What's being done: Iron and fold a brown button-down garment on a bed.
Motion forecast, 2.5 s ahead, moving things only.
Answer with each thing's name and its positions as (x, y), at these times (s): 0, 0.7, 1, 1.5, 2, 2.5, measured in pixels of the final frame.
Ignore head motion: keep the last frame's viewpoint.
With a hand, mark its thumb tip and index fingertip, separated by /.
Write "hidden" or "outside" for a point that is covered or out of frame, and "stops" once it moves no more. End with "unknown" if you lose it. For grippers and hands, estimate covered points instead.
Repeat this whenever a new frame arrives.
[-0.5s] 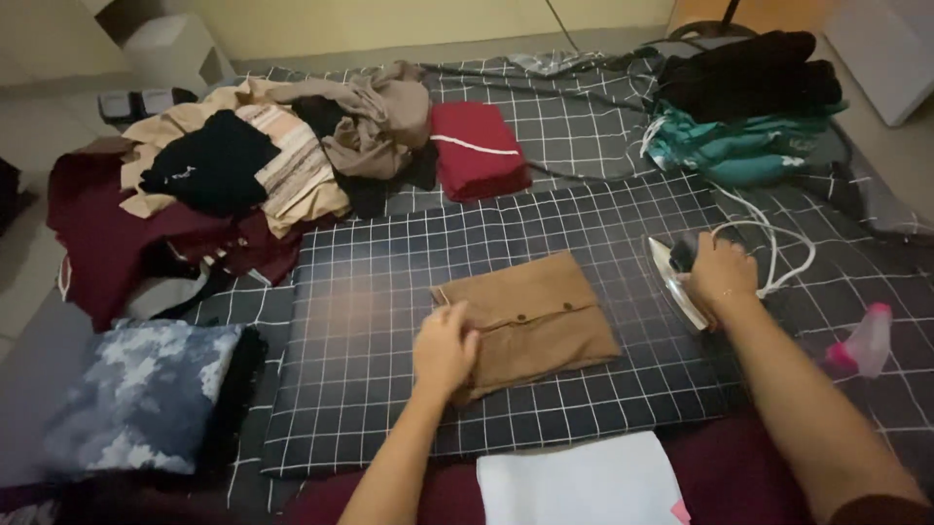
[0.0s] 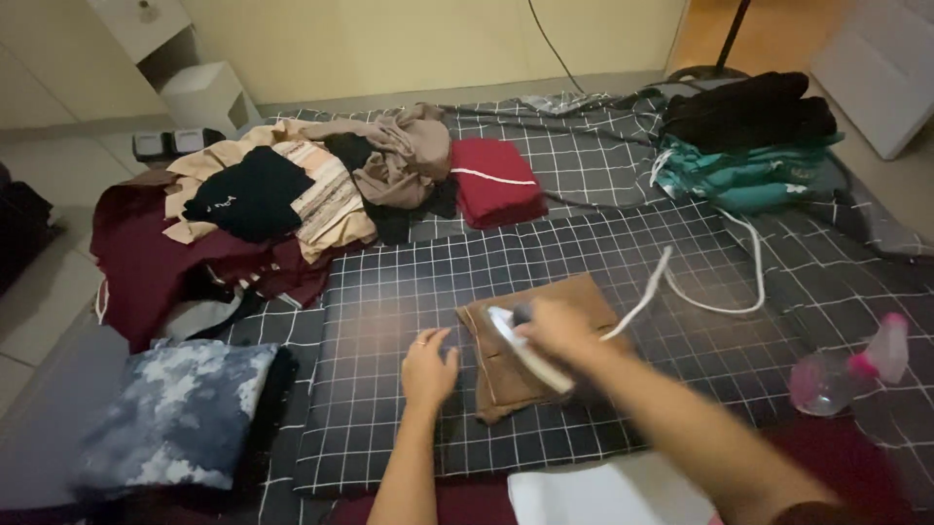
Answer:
corded clothes iron: (534, 350) (519, 364) (582, 398) (655, 343) (652, 298) (679, 302)
left hand: (454, 350)/(446, 330) (471, 337)/(461, 319) (479, 325)/(468, 307) (558, 359)/(525, 317) (556, 357)/(519, 319) (583, 360)/(554, 319)
right hand: (519, 335)/(535, 322) (501, 343)/(518, 334) (577, 400)/(571, 375) (647, 335)/(643, 309) (636, 272)/(645, 268) (619, 335)/(626, 331)

